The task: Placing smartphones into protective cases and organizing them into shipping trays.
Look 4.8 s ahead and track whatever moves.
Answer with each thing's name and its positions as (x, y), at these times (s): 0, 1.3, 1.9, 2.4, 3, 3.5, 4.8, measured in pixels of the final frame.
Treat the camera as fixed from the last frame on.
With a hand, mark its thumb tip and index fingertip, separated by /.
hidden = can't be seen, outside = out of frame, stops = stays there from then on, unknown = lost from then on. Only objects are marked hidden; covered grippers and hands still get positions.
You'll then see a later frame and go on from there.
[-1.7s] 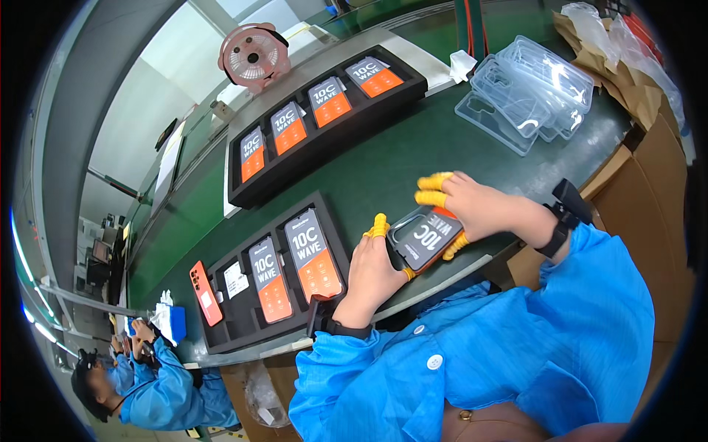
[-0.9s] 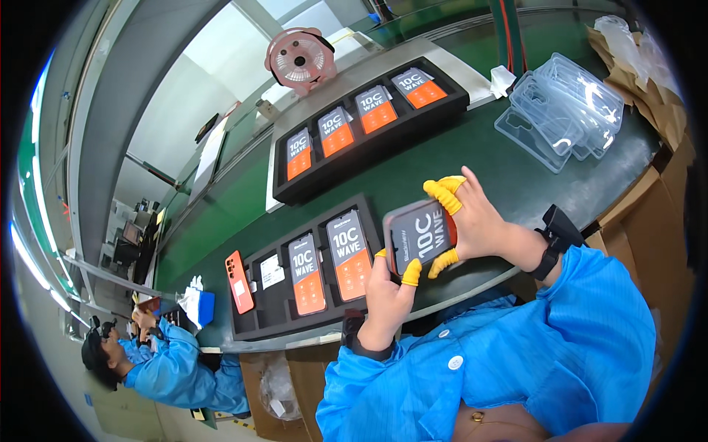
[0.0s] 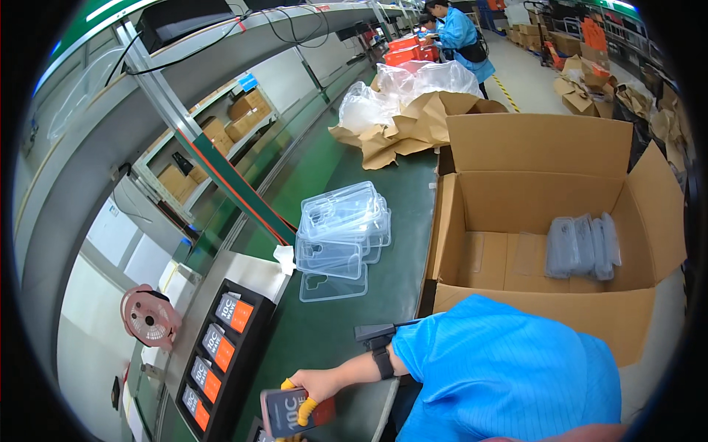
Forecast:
orange smartphone in clear case: (297, 411) outside outside stops
orange smartphone: outside outside outside outside outside outside (303, 407)
clear plastic phone case: (333, 284) (333, 284) (340, 270) (336, 377) (335, 380) (338, 384) (312, 405)
left hand: (298, 436)/(287, 430) outside outside outside outside outside (335, 421)/(286, 423)
right hand: (304, 423)/(288, 408) (317, 390)/(312, 381) (343, 251)/(339, 246) (361, 380)/(355, 370) (359, 380)/(355, 371) (360, 383)/(351, 372) (343, 408)/(286, 378)

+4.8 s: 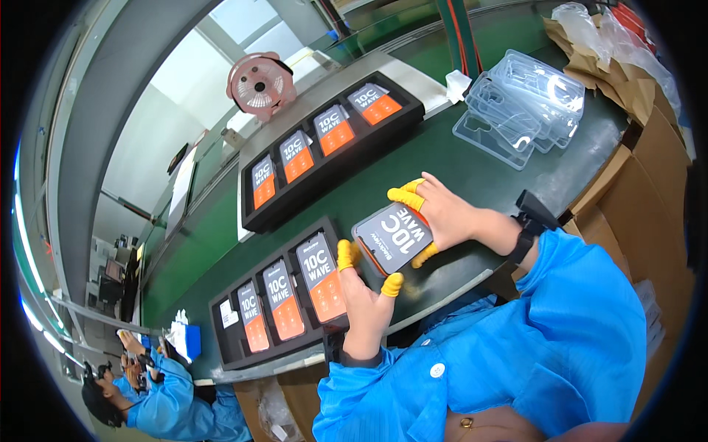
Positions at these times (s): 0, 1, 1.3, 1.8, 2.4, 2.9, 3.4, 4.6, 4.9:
orange smartphone in clear case: (252, 317) (252, 317) (252, 317) (252, 317) (252, 317) (252, 317) (252, 317) (270, 320) (261, 287)
orange smartphone: (395, 235) (394, 234) (395, 231) (409, 202) (415, 204) (436, 198) (229, 306) (232, 345) (210, 313)
clear plastic phone case: (395, 239) (395, 237) (397, 233) (409, 202) (416, 205) (442, 194) (225, 309) hidden hidden
black foam tray with phones: (282, 298) (282, 298) (282, 298) (282, 298) (282, 298) (282, 298) (282, 298) (295, 303) (302, 264)
left hand: (410, 271)/(359, 242) (397, 256)/(359, 249) (392, 254)/(353, 246) (406, 255)/(383, 235) (429, 252)/(417, 243) (437, 245)/(429, 235) (237, 326)/(244, 319) (232, 359)/(239, 359) (201, 343)/(205, 335)
right hand: (421, 262)/(395, 195) (393, 250)/(394, 204) (392, 248)/(397, 205) (401, 222)/(407, 193) (414, 211)/(411, 199) (446, 189)/(443, 184) (425, 212)/(430, 228) (377, 256)/(375, 221) (420, 209)/(407, 169)

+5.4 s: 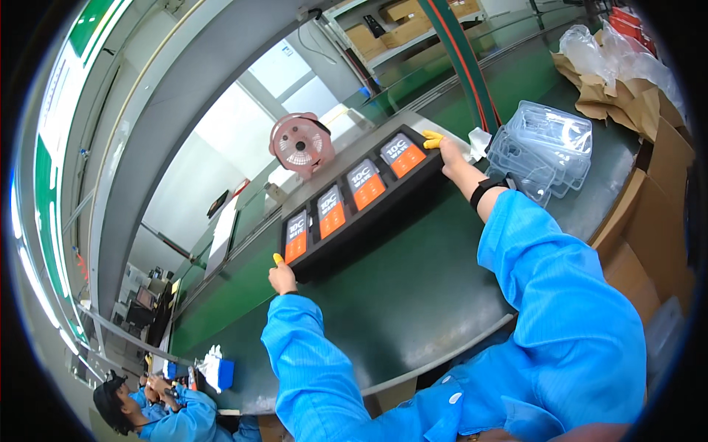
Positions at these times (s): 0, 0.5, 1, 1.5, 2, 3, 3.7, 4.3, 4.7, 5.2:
left hand: (269, 256)/(275, 261) (281, 261)/(275, 270) (395, 271)/(382, 268) (409, 278)/(398, 275) (404, 272)/(391, 281) (407, 280)/(398, 282) (414, 271)/(403, 277) stops
right hand: (431, 139)/(423, 130) (447, 161)/(453, 153) (489, 198)/(492, 186) (485, 200)/(483, 195) (458, 207)/(457, 199) (453, 220)/(454, 213) (453, 222)/(463, 213) (462, 215)/(476, 209) stops

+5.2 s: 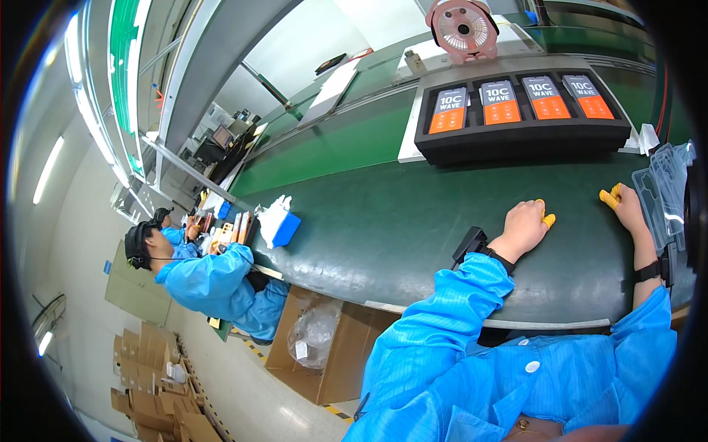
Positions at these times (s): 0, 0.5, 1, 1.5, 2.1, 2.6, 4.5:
left hand: (546, 218)/(538, 215) (549, 217)/(538, 216) (548, 218)/(539, 215) (548, 218)/(538, 216) (549, 217)/(538, 216) (549, 219)/(539, 216) (557, 225)/(545, 192)
right hand: (605, 195)/(617, 200) (605, 193)/(617, 200) (606, 193)/(618, 199) (607, 194)/(617, 199) (606, 193)/(617, 198) (608, 194)/(617, 199) (583, 215)/(595, 181)

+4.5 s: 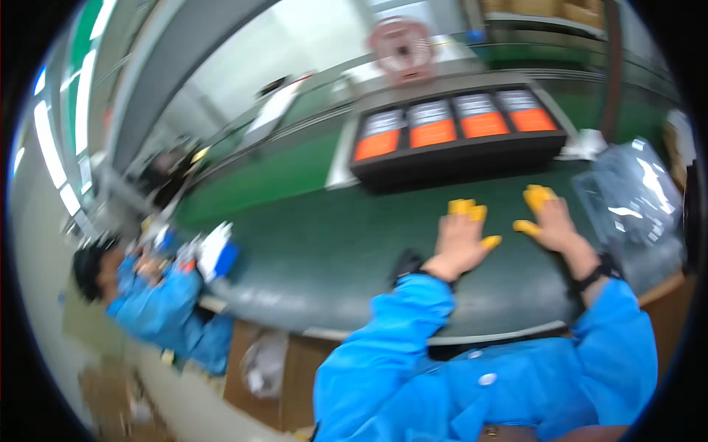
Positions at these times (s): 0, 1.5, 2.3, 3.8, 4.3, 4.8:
left hand: (492, 240)/(478, 210) (493, 237)/(487, 233) stops
right hand: (519, 227)/(529, 193) (542, 199)/(545, 201) (542, 199)/(543, 201) stops

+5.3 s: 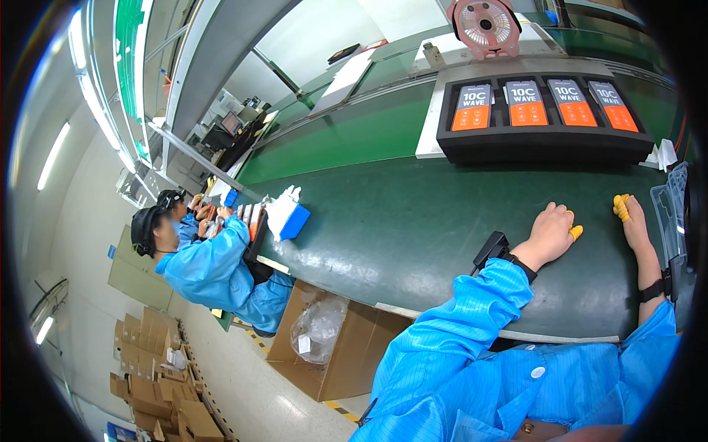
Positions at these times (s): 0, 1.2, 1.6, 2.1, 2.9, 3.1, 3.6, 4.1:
left hand: (573, 231)/(565, 228) (571, 231)/(564, 229) (569, 233)/(564, 228) (572, 230)/(563, 225) (549, 233)/(545, 203) (549, 230)/(546, 205) (560, 228)/(553, 222) (554, 231)/(548, 225)
right hand: (619, 200)/(619, 206) (619, 199)/(618, 207) (617, 201)/(618, 207) (609, 200)/(612, 205) (589, 210)/(596, 214) stops

